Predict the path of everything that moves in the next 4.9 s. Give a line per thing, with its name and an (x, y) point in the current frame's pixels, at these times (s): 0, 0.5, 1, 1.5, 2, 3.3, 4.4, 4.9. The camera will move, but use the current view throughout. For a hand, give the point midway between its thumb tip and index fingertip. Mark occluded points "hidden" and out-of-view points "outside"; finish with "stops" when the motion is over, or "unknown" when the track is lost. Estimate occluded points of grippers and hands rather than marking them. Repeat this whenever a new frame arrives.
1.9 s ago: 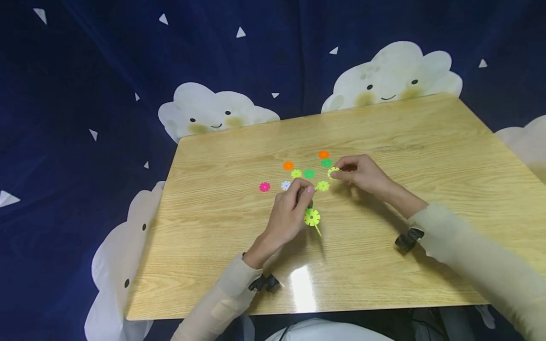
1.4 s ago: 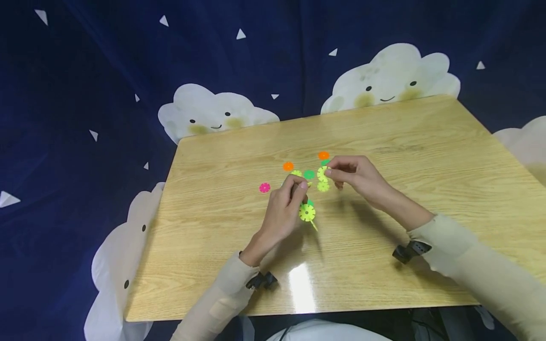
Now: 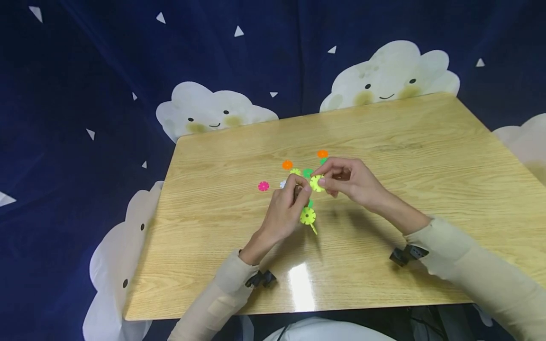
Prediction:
dark green plastic flower disc: hidden hidden hidden hidden hidden (345, 168) (338, 172) (322, 174)
right hand: (320, 180) (321, 182) (323, 180) (320, 179) (322, 170) (346, 169) (341, 178) (327, 176)

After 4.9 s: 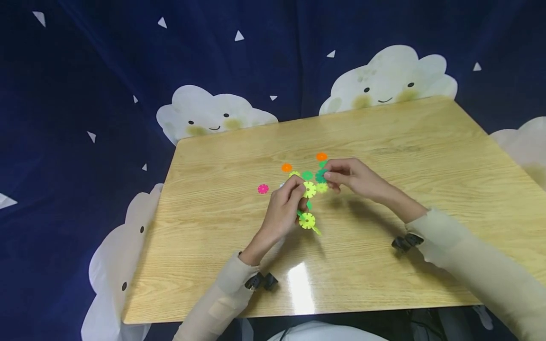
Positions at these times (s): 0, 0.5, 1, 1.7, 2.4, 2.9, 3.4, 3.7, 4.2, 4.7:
chain of interlocking plastic flower discs: (303, 211) (304, 211) (305, 212) (309, 212) (308, 213) (311, 215) (311, 217) (313, 217) stops
yellow-green plastic flower disc: (309, 189) (311, 190) (310, 190) (314, 189) (312, 189) (310, 195) (309, 200) (310, 201) stops
dark green plastic flower disc: (322, 176) (322, 177) (318, 182) (321, 180) (317, 181) (313, 181) hidden hidden hidden (315, 186)
left hand: (308, 190) (309, 190) (308, 190) (313, 188) (311, 191) (316, 189) (316, 187) stops
right hand: (326, 178) (325, 177) (323, 182) (324, 181) (319, 183) (316, 184) (317, 173) (324, 186) (328, 194) (327, 187)

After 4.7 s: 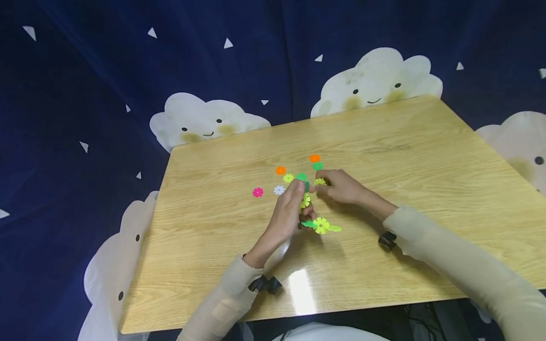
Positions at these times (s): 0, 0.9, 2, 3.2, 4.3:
chain of interlocking plastic flower discs: (309, 217) (301, 214) (298, 215) (302, 215) (295, 214)
yellow-green plastic flower disc: (305, 201) (297, 197) (296, 199) (299, 202) (289, 201)
dark green plastic flower disc: (306, 187) (298, 183) (299, 187) hidden (287, 190)
yellow-green plastic flower disc: (320, 182) (315, 170) (303, 177) (302, 181) (288, 178)
left hand: (310, 187) (302, 184) (303, 186) (304, 189) (288, 182)
right hand: (320, 187) (316, 167) (306, 174) (304, 179) (301, 193)

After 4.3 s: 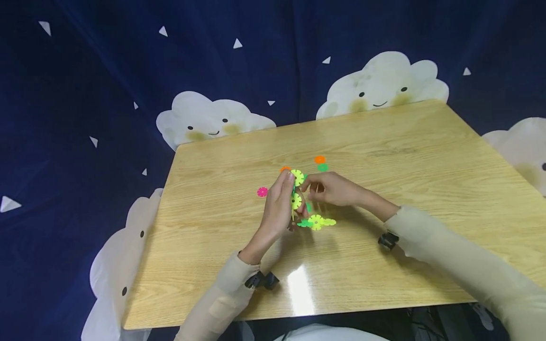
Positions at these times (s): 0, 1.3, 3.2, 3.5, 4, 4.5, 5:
chain of interlocking plastic flower discs: (302, 214) (302, 215) (308, 215) (308, 216) (311, 216) (314, 220) (316, 218)
yellow-green plastic flower disc: (296, 201) (296, 202) (302, 202) (302, 203) (304, 205) (308, 210) (308, 210)
dark green plastic flower disc: (294, 189) (295, 191) (300, 191) (300, 192) (302, 193) (305, 199) (304, 200)
yellow-green plastic flower disc: (297, 177) (296, 178) (302, 179) (302, 180) (303, 182) (306, 187) (302, 189)
green plastic flower disc: (309, 207) (311, 209) (319, 177) (316, 178) (315, 180) (316, 186) (310, 184)
left hand: (296, 182) (296, 183) (303, 182) (303, 181) (304, 185) (307, 189) (304, 184)
right hand: (307, 193) (315, 210) (322, 181) (320, 182) (319, 186) (319, 190) (313, 187)

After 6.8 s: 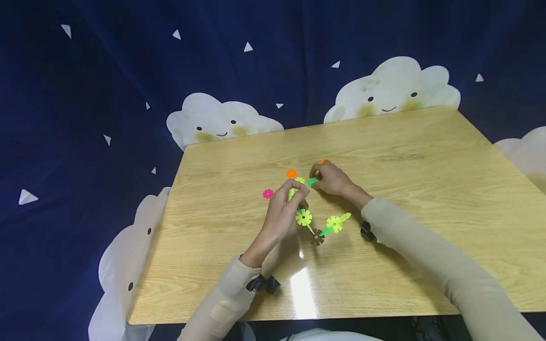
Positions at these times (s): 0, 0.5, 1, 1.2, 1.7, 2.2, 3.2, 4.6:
green plastic flower disc: (312, 182) (319, 186) (319, 187) (317, 189) (315, 187) (319, 182) (319, 187) (320, 190)
right hand: (314, 181) (320, 188) (321, 193) (318, 193) (316, 190) (320, 179) (319, 184) (318, 189)

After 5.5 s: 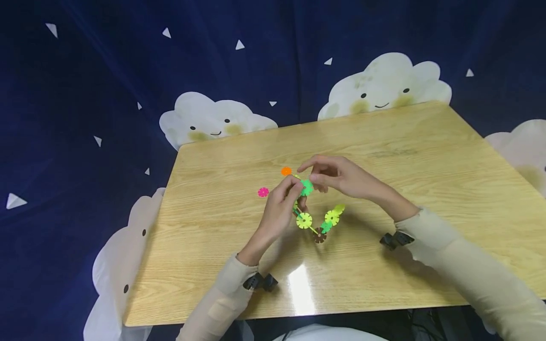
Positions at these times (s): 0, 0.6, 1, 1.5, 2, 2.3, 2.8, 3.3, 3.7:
green plastic flower disc: hidden (323, 168) (323, 168) (323, 168) (322, 171) (320, 175) (313, 179) stops
right hand: (309, 174) (338, 160) (333, 165) (327, 166) (325, 173) (323, 175) (314, 181) (315, 182) (320, 180)

